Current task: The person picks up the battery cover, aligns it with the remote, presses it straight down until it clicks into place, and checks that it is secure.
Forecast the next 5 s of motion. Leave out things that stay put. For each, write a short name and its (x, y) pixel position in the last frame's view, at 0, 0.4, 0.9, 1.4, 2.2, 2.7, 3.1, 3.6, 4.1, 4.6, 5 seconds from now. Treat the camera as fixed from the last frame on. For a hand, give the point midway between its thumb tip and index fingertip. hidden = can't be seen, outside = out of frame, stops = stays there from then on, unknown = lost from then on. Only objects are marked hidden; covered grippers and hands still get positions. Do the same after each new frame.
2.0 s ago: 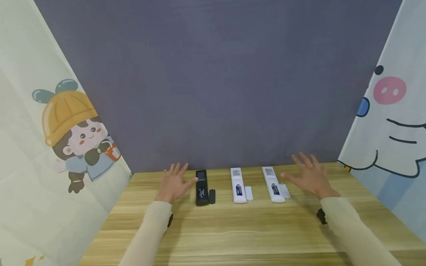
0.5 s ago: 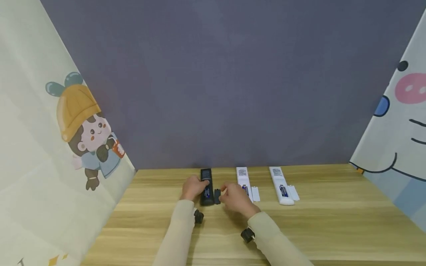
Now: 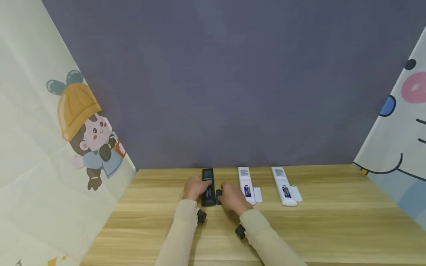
black remote control: (208, 187) (209, 186) (209, 187) (210, 184) (210, 184) (210, 184) (210, 183) (211, 181) stops
black battery cover: (218, 196) (219, 196) (219, 196) (220, 193) (220, 190) (218, 188) (215, 186) (213, 186) stops
left hand: (208, 184) (209, 184) (209, 185) (210, 181) (208, 181) (208, 181) (209, 180) (210, 177) stops
right hand: (222, 194) (222, 195) (222, 195) (224, 190) (226, 186) (224, 184) (222, 182) (220, 181) stops

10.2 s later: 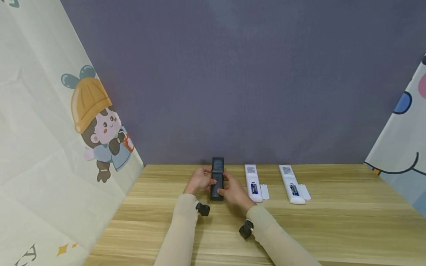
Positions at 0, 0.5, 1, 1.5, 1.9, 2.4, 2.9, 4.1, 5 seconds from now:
left hand: (216, 178) (215, 179) (215, 180) (215, 181) (215, 181) (215, 181) (216, 181) (236, 169) (253, 180)
right hand: (222, 183) (221, 186) (221, 188) (221, 189) (221, 189) (221, 190) (221, 190) (255, 170) (268, 186)

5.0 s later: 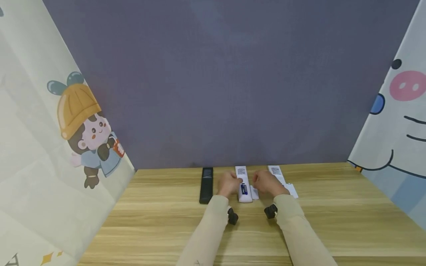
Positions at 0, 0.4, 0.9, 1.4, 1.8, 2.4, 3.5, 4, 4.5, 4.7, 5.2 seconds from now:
white battery cover: (254, 192) (254, 193) (253, 193) (253, 193) (253, 192) (252, 192) (255, 190) (251, 183) (249, 182) stops
right hand: (257, 187) (256, 190) (256, 191) (255, 189) (254, 188) (255, 189) (257, 185) (255, 177) (253, 176) stops

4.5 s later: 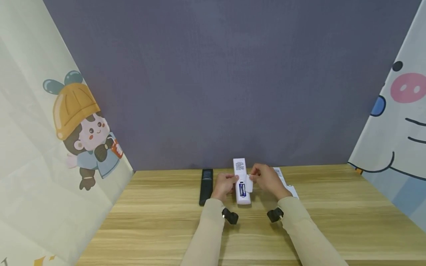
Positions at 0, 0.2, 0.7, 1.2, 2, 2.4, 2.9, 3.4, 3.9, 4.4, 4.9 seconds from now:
white battery cover: (249, 184) (248, 184) (246, 185) (244, 189) (242, 194) (243, 194) (242, 195) (244, 195) (244, 189) stops
right hand: (253, 178) (252, 178) (250, 178) (248, 183) (247, 188) (246, 188) (246, 188) (247, 187) (248, 181) stops

